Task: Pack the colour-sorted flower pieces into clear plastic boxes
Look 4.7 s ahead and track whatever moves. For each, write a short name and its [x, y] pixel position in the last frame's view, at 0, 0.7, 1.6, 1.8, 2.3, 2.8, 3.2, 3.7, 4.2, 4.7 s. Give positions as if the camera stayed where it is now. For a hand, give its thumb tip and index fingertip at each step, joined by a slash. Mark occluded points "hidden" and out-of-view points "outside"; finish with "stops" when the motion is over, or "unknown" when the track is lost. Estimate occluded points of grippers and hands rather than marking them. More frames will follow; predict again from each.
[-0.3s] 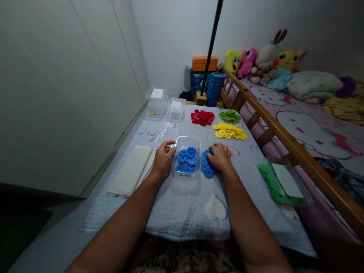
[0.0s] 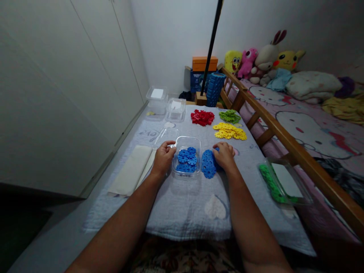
blue flower piece: [216, 149] [217, 146] [190, 152] hidden hidden hidden hidden hidden hidden hidden
blue flower piece: hidden hidden hidden hidden [226, 166] [226, 165] [223, 159] [181, 158] hidden hidden
right hand: [215, 150]/[213, 148] [219, 145]/[219, 146] [193, 148]/[190, 148] [206, 145]/[203, 144] [225, 169]/[224, 163] [228, 166]/[227, 165] [225, 158]/[225, 157] [186, 159]/[181, 160] [203, 151]/[199, 149] [224, 167]/[222, 161]

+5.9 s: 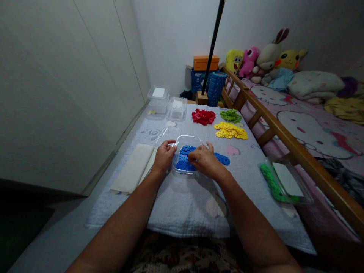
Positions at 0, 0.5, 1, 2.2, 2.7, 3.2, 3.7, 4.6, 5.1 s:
blue flower piece: hidden hidden [212, 163] [184, 160] hidden hidden hidden hidden hidden
blue flower piece: hidden hidden hidden hidden [206, 159] [205, 159] [194, 153] hidden hidden
right hand: [191, 160]/[189, 164] [212, 165]/[211, 162] [212, 167]/[211, 162] [191, 155]/[187, 153] [205, 164]/[202, 157] [207, 160]/[206, 160] [199, 152]/[198, 152] [215, 152]/[211, 149] [213, 165]/[214, 161]

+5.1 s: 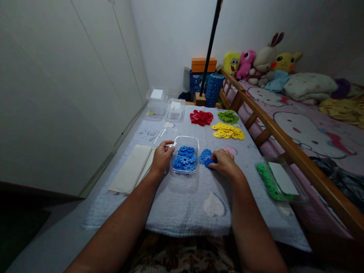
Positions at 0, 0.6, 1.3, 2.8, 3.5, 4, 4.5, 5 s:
blue flower piece: [209, 162] [209, 157] [185, 161] hidden hidden hidden hidden hidden
blue flower piece: hidden hidden hidden hidden hidden [209, 157] [204, 152] [190, 160]
right hand: [211, 165]/[212, 161] [212, 155]/[215, 156] [189, 162]/[187, 163] [195, 154]/[194, 157] [199, 152]/[195, 149] [209, 159]/[210, 157] [208, 149]/[208, 150] [194, 157]/[193, 159]

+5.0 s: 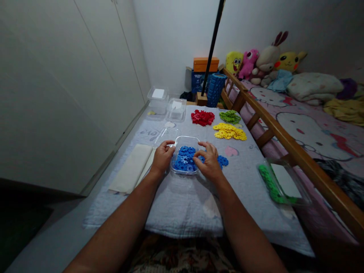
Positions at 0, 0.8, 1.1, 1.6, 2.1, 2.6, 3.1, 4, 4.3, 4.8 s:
blue flower piece: hidden [205, 159] [204, 158] [197, 150] [193, 154] hidden hidden hidden hidden hidden
blue flower piece: hidden hidden hidden hidden hidden [206, 157] [205, 156] [195, 148] [189, 154] hidden
right hand: [194, 158]/[193, 159] [202, 162]/[201, 155] [204, 158]/[203, 157] [202, 150]/[201, 153] [197, 152]/[196, 152] [211, 146]/[208, 144] [204, 160]/[206, 152] [199, 150]/[198, 150] [192, 155]/[190, 156] [214, 148]/[210, 146]

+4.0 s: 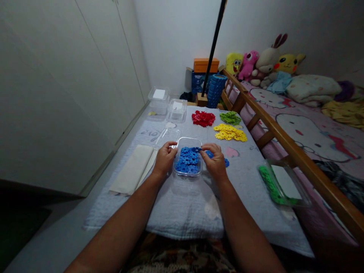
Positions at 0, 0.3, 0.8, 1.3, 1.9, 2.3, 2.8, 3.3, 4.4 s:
blue flower piece: [197, 149] [190, 155] hidden hidden hidden hidden hidden hidden hidden
blue flower piece: hidden hidden [207, 157] [207, 156] [198, 152] [189, 155] hidden hidden hidden
blue flower piece: hidden hidden hidden hidden hidden hidden [209, 154] [208, 153] [190, 154]
right hand: [201, 151]/[199, 151] [193, 156]/[191, 157] [215, 149]/[211, 147] [208, 158]/[208, 154] [202, 151]/[201, 152] [193, 153]/[191, 155] [214, 150]/[211, 148] [209, 156]/[210, 152] [194, 153]/[191, 154]

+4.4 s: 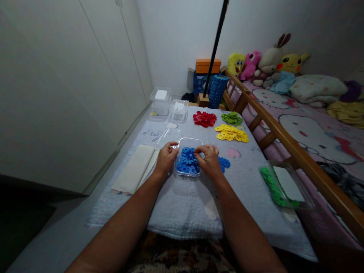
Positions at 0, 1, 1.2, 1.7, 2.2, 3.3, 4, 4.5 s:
blue flower piece: hidden [224, 161] [221, 160] [220, 159] [215, 157] hidden hidden hidden
blue flower piece: hidden hidden hidden hidden hidden hidden [220, 158] [204, 151]
right hand: [196, 154]/[192, 154] [224, 163]/[222, 159] [221, 162]/[220, 158] [220, 159]/[220, 157] [217, 155]/[219, 157] [218, 149]/[214, 148] [221, 160]/[220, 157] [209, 151]/[210, 150]

